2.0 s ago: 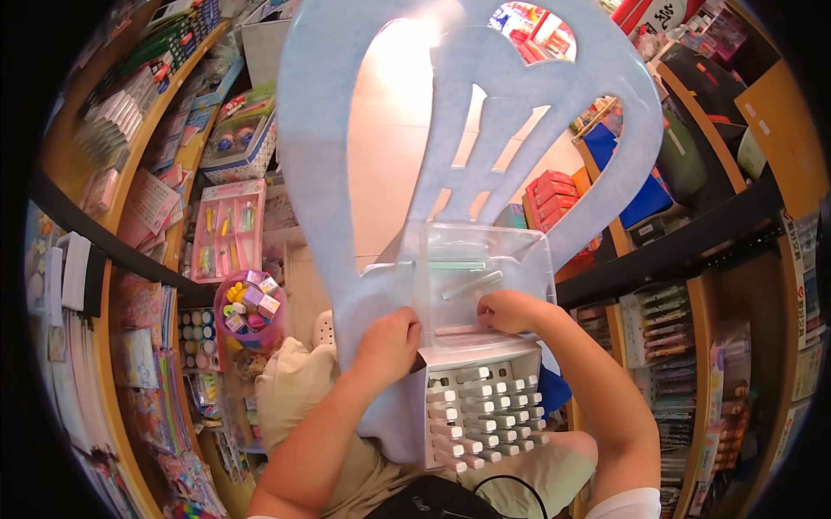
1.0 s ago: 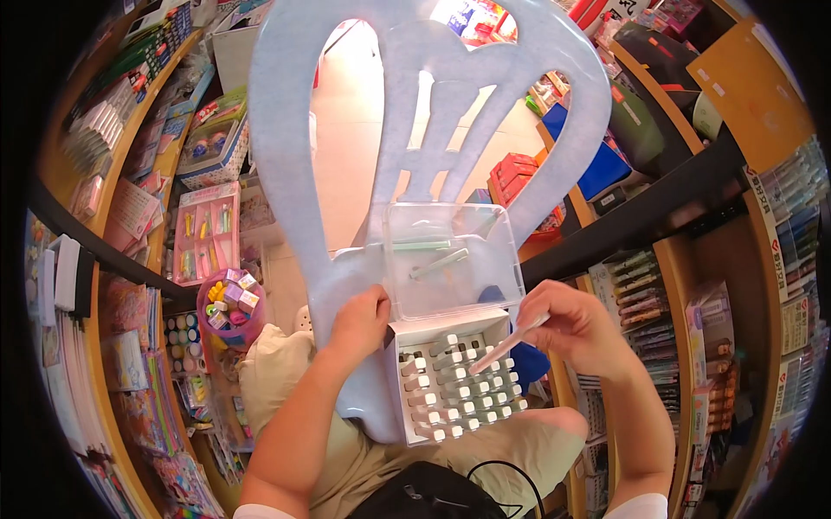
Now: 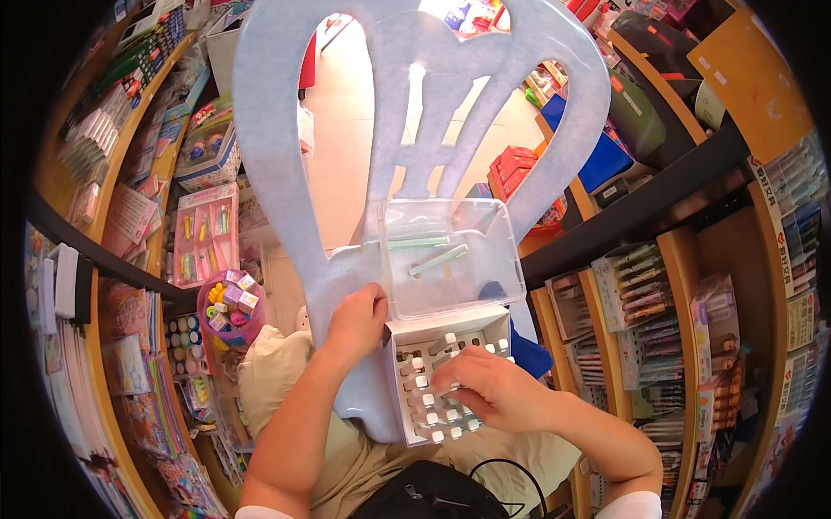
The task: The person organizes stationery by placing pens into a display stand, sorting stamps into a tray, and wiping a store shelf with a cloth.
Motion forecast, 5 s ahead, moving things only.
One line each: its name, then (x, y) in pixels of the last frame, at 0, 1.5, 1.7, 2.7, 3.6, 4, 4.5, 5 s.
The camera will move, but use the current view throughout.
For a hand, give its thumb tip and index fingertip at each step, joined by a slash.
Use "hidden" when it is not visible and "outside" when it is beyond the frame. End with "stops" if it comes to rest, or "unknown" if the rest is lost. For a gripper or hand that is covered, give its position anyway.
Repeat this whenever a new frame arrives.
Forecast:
grey-green pen: (439, 259) (431, 266) (436, 262) (464, 334) hidden hidden hidden hidden
mint green pen: (417, 243) (417, 243) (417, 243) (417, 243) (417, 243) (419, 253) (468, 252) (487, 327)
right hand: (453, 397)/(442, 388) (458, 262)/(451, 253) (465, 263)/(461, 255) (465, 344)/(466, 326) (474, 284)/(474, 279) (445, 258)/(435, 245) (506, 243)/(503, 240) (500, 320)/(504, 314)

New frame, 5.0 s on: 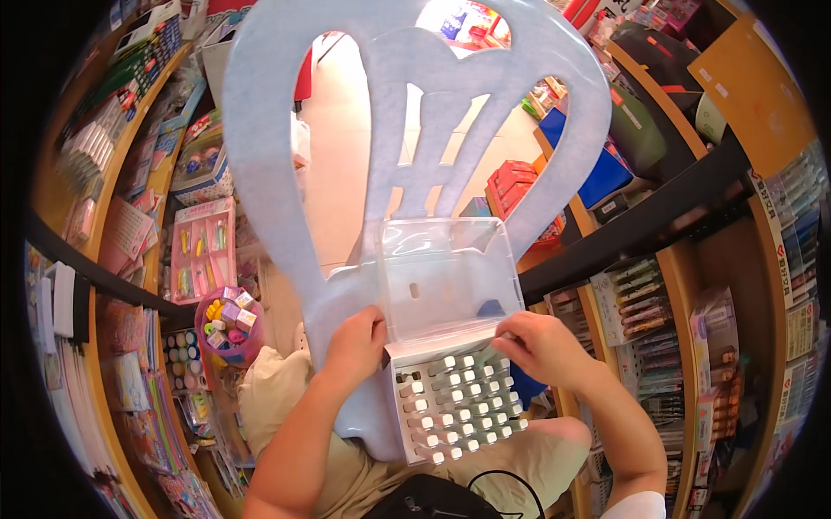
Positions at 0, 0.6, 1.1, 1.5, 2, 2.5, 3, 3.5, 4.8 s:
dark blue cloth: (526, 381) (526, 381) (526, 381) (526, 381) (526, 381) (526, 376) (559, 384) (571, 412) (598, 443)
left hand: (381, 325)/(379, 327) (381, 321)/(381, 323) (380, 324)/(378, 325) (368, 340)/(365, 344) (374, 450)/(366, 436) (404, 466)/(372, 423) (416, 449)/(383, 401) (406, 393)/(376, 338) (716, 318)/(701, 296)
right hand: (500, 344)/(503, 338) (484, 363)/(488, 354) (502, 369)/(496, 350) (462, 426)/(464, 373) (552, 384)/(564, 359) (529, 389)/(540, 376) (577, 376)/(575, 373) (594, 396)/(584, 386) (615, 428)/(602, 416)

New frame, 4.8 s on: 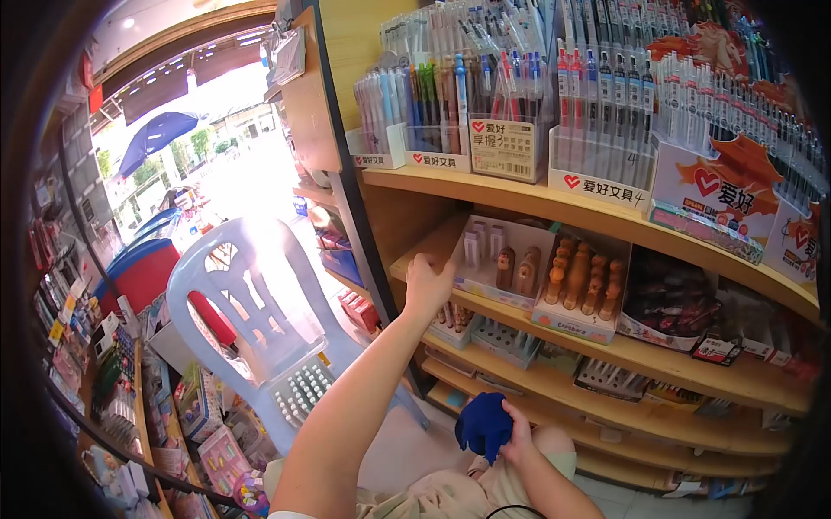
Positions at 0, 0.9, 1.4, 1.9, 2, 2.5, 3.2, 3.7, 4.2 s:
white pen display stand: (304, 391) (304, 391) (309, 400) (289, 405) (287, 407) (281, 399) stops
dark blue cloth: (484, 424) (457, 428) (453, 430) (457, 427) (455, 428) (457, 428) (478, 421) (461, 424) (427, 467)
white display tray: (503, 262) (503, 262) (503, 262) (503, 262) (503, 262) (503, 262) (497, 262) (390, 313) (377, 419)
brown cartoon stamp: (505, 267) (505, 267) (505, 267) (505, 267) (505, 267) (505, 267) (505, 267) (386, 326) (380, 430)
left hand: (450, 259)/(432, 261) (287, 419)/(294, 426) (295, 424)/(294, 426) (275, 422)/(273, 419) (269, 422)/(266, 418) (238, 400)/(232, 395) (450, 263)/(439, 264) (336, 328)/(340, 329) (343, 449)/(343, 451)
right hand: (504, 400)/(485, 400) (477, 402)/(462, 402) (471, 405)/(462, 403) (476, 402)/(463, 403) (474, 402)/(460, 403) (474, 404)/(461, 402) (490, 400)/(478, 401) (474, 402)/(466, 401) (437, 432)/(422, 434)

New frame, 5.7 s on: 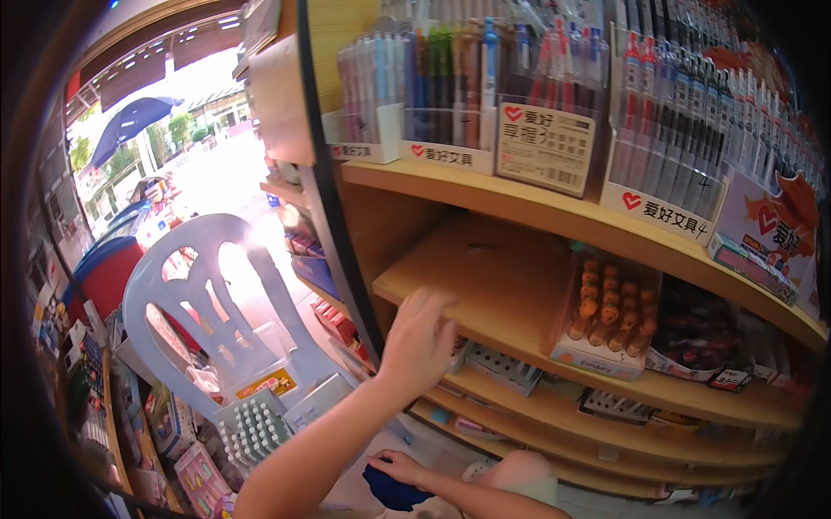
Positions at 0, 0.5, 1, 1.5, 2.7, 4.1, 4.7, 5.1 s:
dark blue cloth: (393, 487) (398, 478) (402, 470) (395, 482) (401, 487) (387, 452) (386, 462) (368, 493)
small tan stationery piece: hidden hidden (505, 268) (460, 302) hidden hidden hidden hidden
brown cartoon stamp: hidden hidden hidden hidden hidden (339, 421) (332, 479) (338, 480)
left hand: (447, 325)/(451, 300) (539, 255)/(545, 244) (491, 256)/(497, 245) (443, 297)/(448, 292) (525, 282)/(522, 273) (345, 427)/(337, 409) (345, 481)/(324, 466) (370, 500)/(348, 475)
right hand: (367, 460)/(368, 463) (395, 434)/(392, 438) (378, 443)/(376, 445) (368, 455)/(369, 457) (371, 454)/(369, 454) (362, 444)/(368, 421) (374, 441)/(379, 439) (356, 484)/(361, 473)

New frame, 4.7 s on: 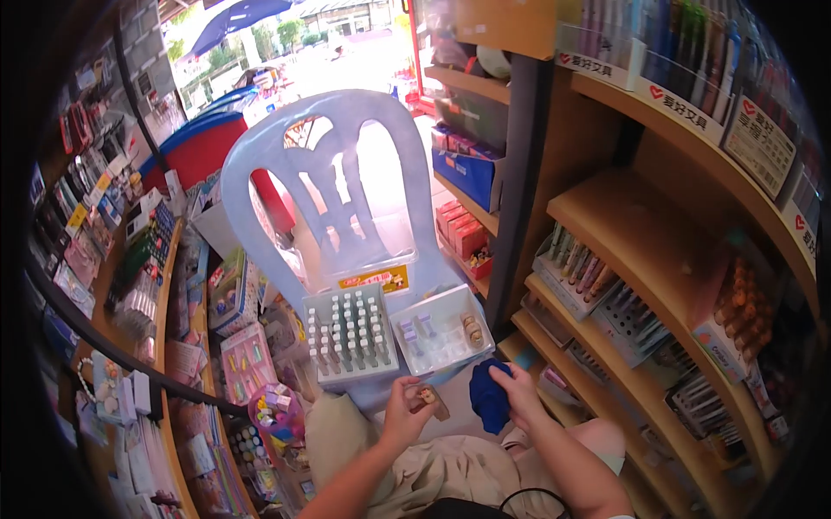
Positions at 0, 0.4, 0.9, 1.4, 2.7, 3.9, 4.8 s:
dark blue cloth: (490, 394) (450, 423) (465, 403) (450, 414) (480, 421) (461, 435) (470, 432)
brown cartoon stamp: (430, 401) (436, 402) (445, 404) (439, 402) (428, 401) (436, 403) (432, 428)
left hand: (437, 404)/(419, 382) (445, 430)/(436, 398) (446, 408)/(436, 384) (441, 414)/(436, 387) (421, 389)/(425, 388) (449, 401)/(428, 390) (417, 411)/(451, 404)
right hand: (489, 369)/(488, 368) (442, 410)/(451, 398) (466, 380)/(461, 380) (458, 390)/(445, 396) (468, 417)/(470, 402) (457, 422)/(457, 409) (456, 429)/(454, 413)

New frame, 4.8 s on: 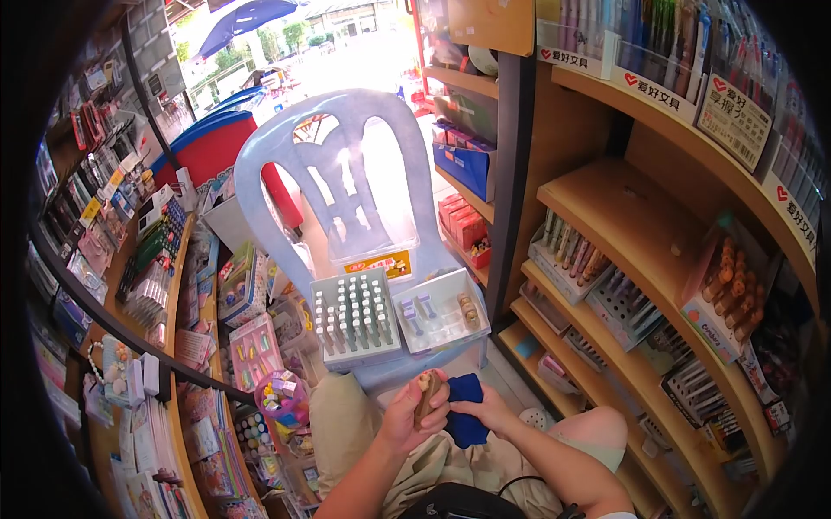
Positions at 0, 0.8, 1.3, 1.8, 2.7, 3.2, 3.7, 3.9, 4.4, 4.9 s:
dark blue cloth: (465, 409) (463, 408) (463, 407) (463, 408) (457, 405) (462, 381) (461, 381) (480, 369) (462, 378) (465, 394)
brown cartoon stamp: (425, 396) (421, 393) (420, 396) (421, 396) (394, 367) (411, 373) (436, 388) (435, 387) (429, 388) (426, 390)
left hand: (410, 379)/(443, 374) (411, 380)/(438, 368) (409, 374)/(436, 375) (407, 373)/(436, 375) (375, 350)/(399, 345) (390, 357)/(411, 354) (415, 371)/(430, 373) (412, 370)/(427, 372) (405, 374)/(422, 376) (405, 372)/(421, 375)
right hand: (451, 405)/(450, 391) (451, 405)/(449, 388) (450, 405)/(449, 389) (451, 405)/(450, 390) (449, 397)/(449, 384) (454, 386)/(469, 355) (452, 381)/(475, 355) (472, 366)/(495, 345) (453, 385)/(474, 360) (453, 385)/(472, 365)

